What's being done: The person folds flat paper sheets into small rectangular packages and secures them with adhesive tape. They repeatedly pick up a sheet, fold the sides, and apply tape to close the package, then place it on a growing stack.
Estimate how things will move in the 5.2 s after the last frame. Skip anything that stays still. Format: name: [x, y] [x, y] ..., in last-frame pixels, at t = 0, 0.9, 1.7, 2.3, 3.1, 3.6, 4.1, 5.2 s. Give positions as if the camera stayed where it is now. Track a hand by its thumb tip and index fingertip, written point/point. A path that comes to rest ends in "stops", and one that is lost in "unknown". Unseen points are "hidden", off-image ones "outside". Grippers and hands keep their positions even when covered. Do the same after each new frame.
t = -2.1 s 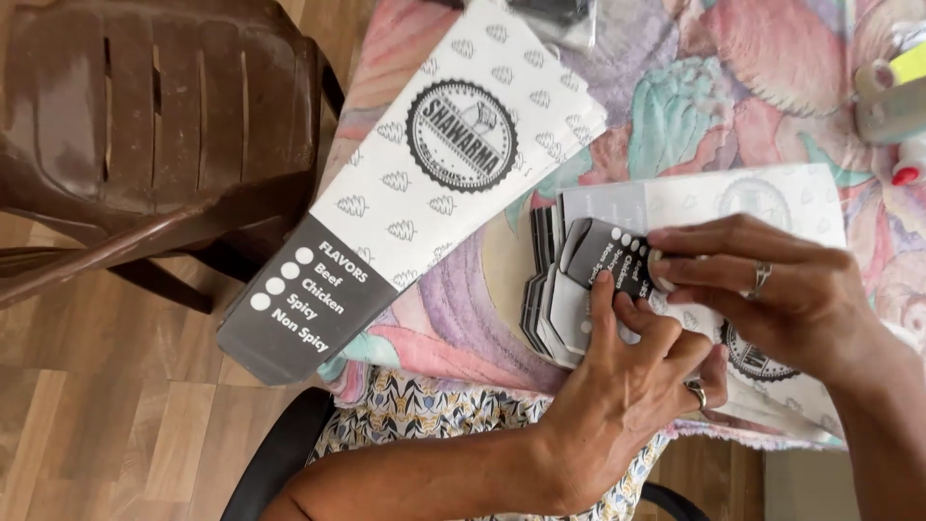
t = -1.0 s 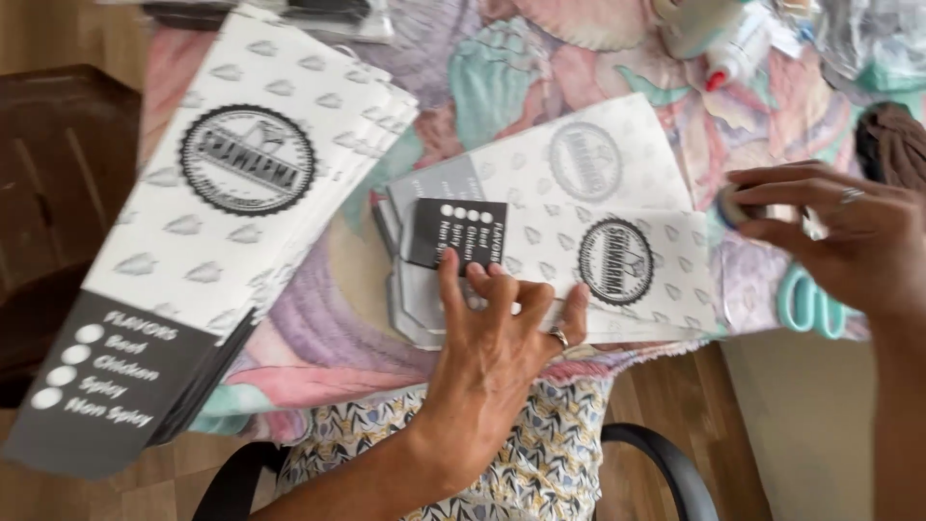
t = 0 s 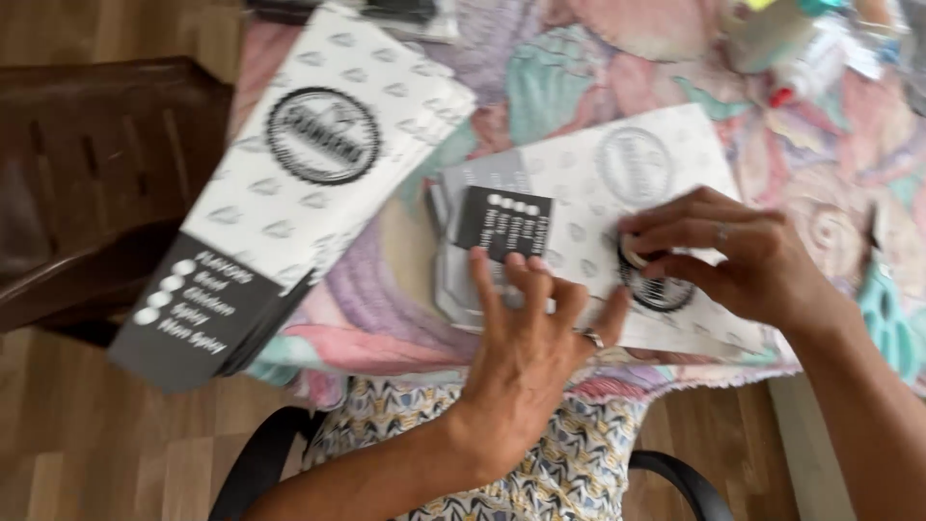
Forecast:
small round blue and cream tape roll: [638, 249] [573, 210] [582, 220] [825, 253] [809, 280] [805, 271] [802, 263] [817, 290]
printed shawarma paper wrapper: [605, 253] [605, 256] [612, 264] [623, 262] [614, 264] [464, 128] [313, 181] [300, 182]
left hand: [518, 356]/[626, 286] [528, 355]/[619, 282] [529, 365]/[627, 292] [572, 336]/[634, 288] [569, 307]/[582, 297] [387, 193]/[403, 90] [339, 292]/[255, 188] [529, 324]/[536, 292]
right hand: [645, 278]/[634, 246] [611, 235]/[592, 210] [605, 238]/[586, 209] [800, 261]/[811, 242] [804, 270]/[810, 253] unknown

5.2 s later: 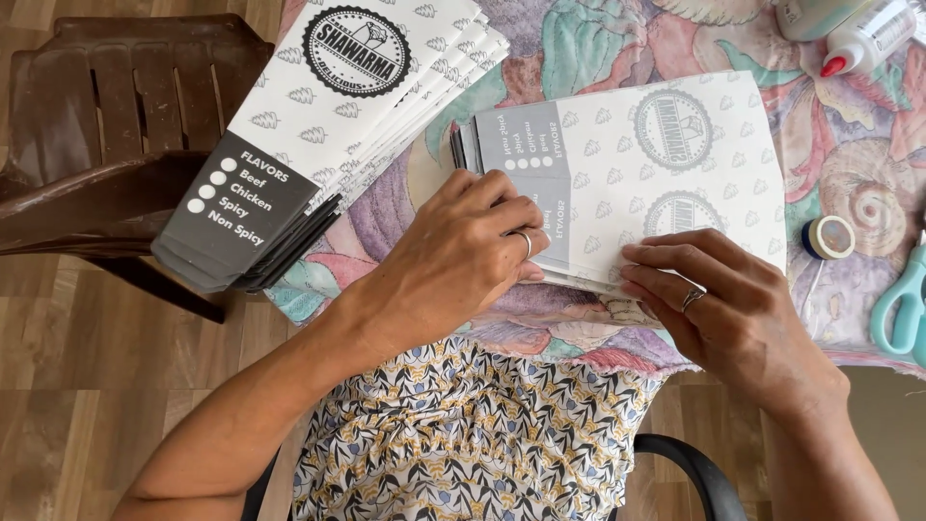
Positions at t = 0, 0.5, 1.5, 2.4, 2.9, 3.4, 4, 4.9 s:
left hand: [531, 276]/[538, 242] [544, 274]/[544, 244] [535, 266]/[539, 244] [538, 263]/[539, 245] [528, 224]/[533, 237] [524, 216]/[520, 247] [520, 262]/[497, 251] [518, 227]/[491, 240]
right hand: [628, 288]/[624, 271] [630, 286]/[633, 277] [632, 281]/[635, 275] [624, 270]/[630, 269] [612, 270]/[620, 268] [581, 260]/[588, 258] [594, 277]/[588, 264] [584, 266]/[589, 276]

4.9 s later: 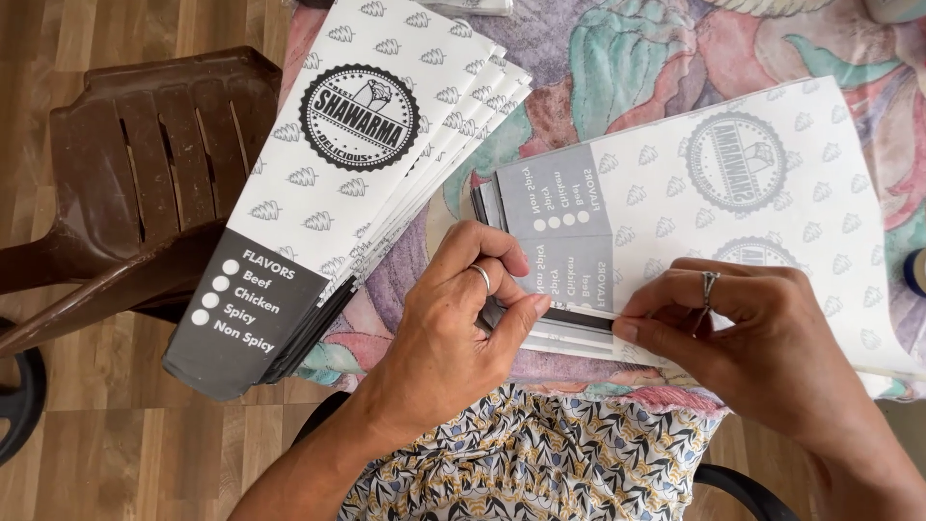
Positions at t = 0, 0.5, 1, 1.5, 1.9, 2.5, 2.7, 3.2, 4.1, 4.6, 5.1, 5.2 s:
small round blue and cream tape roll: [917, 271] [917, 271] [917, 271] [917, 271] [917, 271] [917, 271] [917, 271] [917, 271] [917, 271] [776, 366] [817, 365] [901, 385]
printed shawarma paper wrapper: [677, 234] [676, 233] [695, 237] [685, 229] [695, 234] [693, 237] [696, 235] [692, 231] [705, 234] [691, 236] [687, 228] [679, 232]
left hand: [542, 293]/[511, 311] [590, 333]/[565, 323] [570, 360]/[632, 331] [604, 385]/[648, 326] [604, 391]/[700, 334] [578, 341]/[728, 341] [584, 340]/[725, 336] [601, 339]/[745, 341] [553, 326]/[734, 333] [591, 342]/[737, 338] [574, 336]/[735, 333] [573, 341]/[732, 339]
right hand: [622, 325]/[628, 336] [619, 327]/[635, 330] [704, 341]/[703, 338] [681, 332]/[690, 334] [778, 351]/[781, 354] [745, 348]/[782, 343] [815, 359]/[823, 357] [789, 350]/[816, 347] outside [770, 400]/[776, 369] [819, 401]/[826, 368] [885, 413]/[914, 392]

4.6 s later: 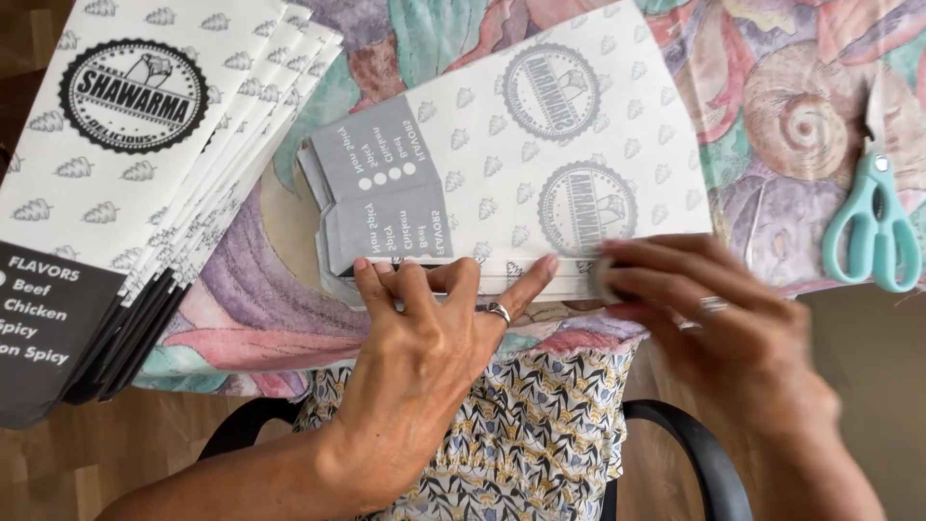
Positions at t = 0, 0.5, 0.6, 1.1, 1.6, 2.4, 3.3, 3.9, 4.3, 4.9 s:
small round blue and cream tape roll: [612, 278] [645, 270] [720, 275] [669, 278] [493, 289] [463, 273] hidden hidden [287, 250] [287, 250]
printed shawarma paper wrapper: [506, 165] [506, 159] [509, 167] [507, 169] [487, 173] [491, 180] [519, 179] [511, 172] [501, 178] [502, 184]
left hand: [437, 287]/[565, 256] [421, 285]/[565, 252] [424, 291]/[566, 259] [424, 291]/[565, 256] [440, 291]/[450, 264] [462, 274]/[471, 266] [374, 257]/[346, 226] [330, 275]/[323, 231] [478, 321]/[469, 297] [457, 306]/[469, 300]
right hand: [607, 309]/[603, 279] [651, 302]/[650, 270] [714, 303]/[730, 278] [665, 305]/[672, 275] [508, 321]/[504, 285] [476, 286]/[470, 217] [550, 287]/[543, 275] [537, 279]/[536, 261] [552, 282]/[523, 267] [546, 283]/[526, 272]

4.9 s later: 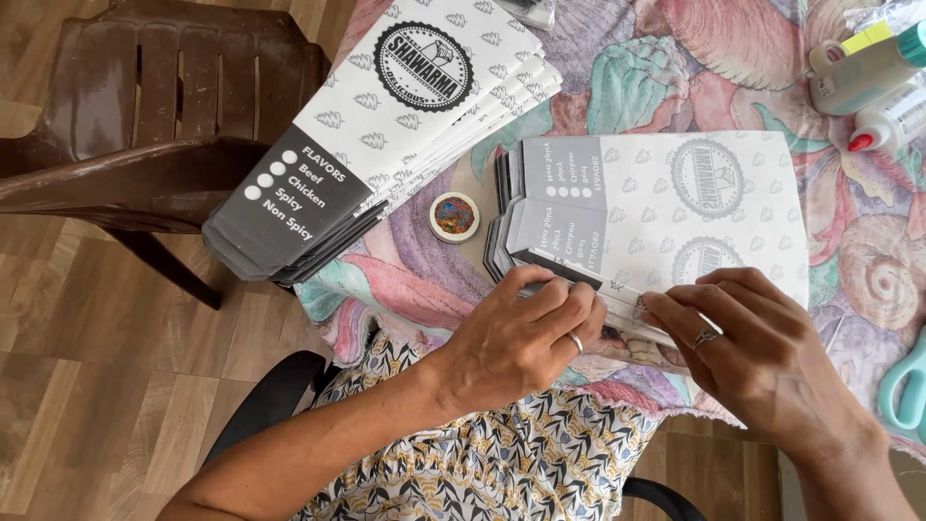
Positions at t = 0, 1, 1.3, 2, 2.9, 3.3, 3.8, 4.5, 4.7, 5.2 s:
printed shawarma paper wrapper: [658, 224] [662, 221] [770, 127] [658, 226] [658, 229] [666, 231] [673, 235] [672, 239] stops
left hand: [583, 308]/[594, 307] [594, 320]/[594, 302] [587, 298]/[581, 300] [628, 325]/[590, 258] [617, 299]/[567, 290] [555, 231]/[540, 256] [573, 225]/[557, 216] [548, 215]/[536, 247] [545, 216]/[541, 249] [582, 231]/[580, 237]
right hand: [656, 316]/[648, 300] [664, 306]/[641, 304] [851, 260]/[907, 213] [670, 111]/[659, 108] [621, 270]/[624, 260] [625, 269]/[630, 263] [633, 281]/[635, 266] [732, 335]/[730, 314] [726, 342]/[729, 316] [723, 340]/[724, 321]

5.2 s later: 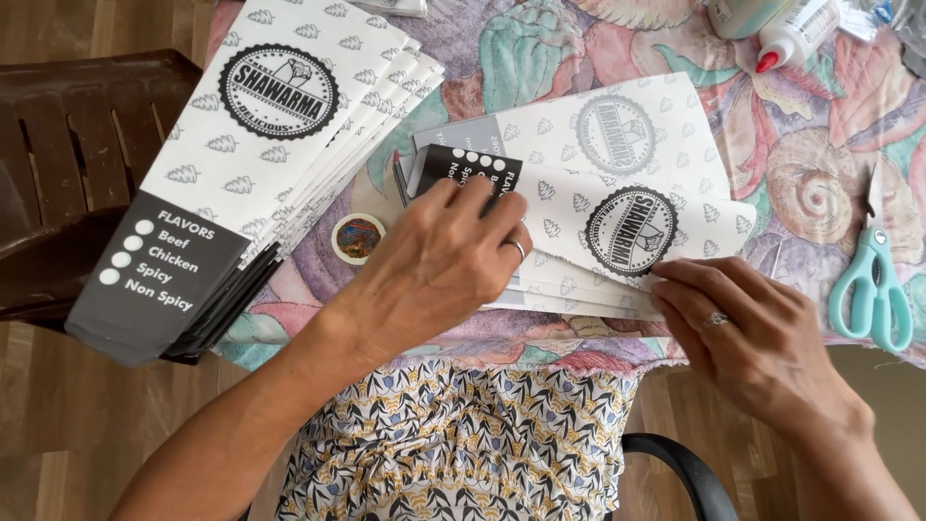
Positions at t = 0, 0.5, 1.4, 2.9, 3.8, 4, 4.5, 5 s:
small round blue and cream tape roll: [357, 237] [357, 237] [476, 165] [691, 195] [701, 206] [616, 182] [630, 176] [563, 165]
printed shawarma paper wrapper: [579, 217] [576, 211] [539, 211] [570, 212] [567, 211] [554, 210] stops
left hand: [494, 225]/[492, 232] [510, 266]/[523, 252] [500, 297]/[572, 246] [474, 308]/[566, 248] [485, 284]/[565, 248] [469, 300]/[559, 251] [476, 288]/[554, 249] [539, 371]/[560, 245]
right hand: [655, 303]/[651, 285] [690, 308]/[658, 291] [481, 195]/[459, 158] [702, 223]/[690, 195] [714, 232]/[700, 205] [635, 208]/[612, 179] [652, 198]/[624, 180] [585, 189]/[561, 161]

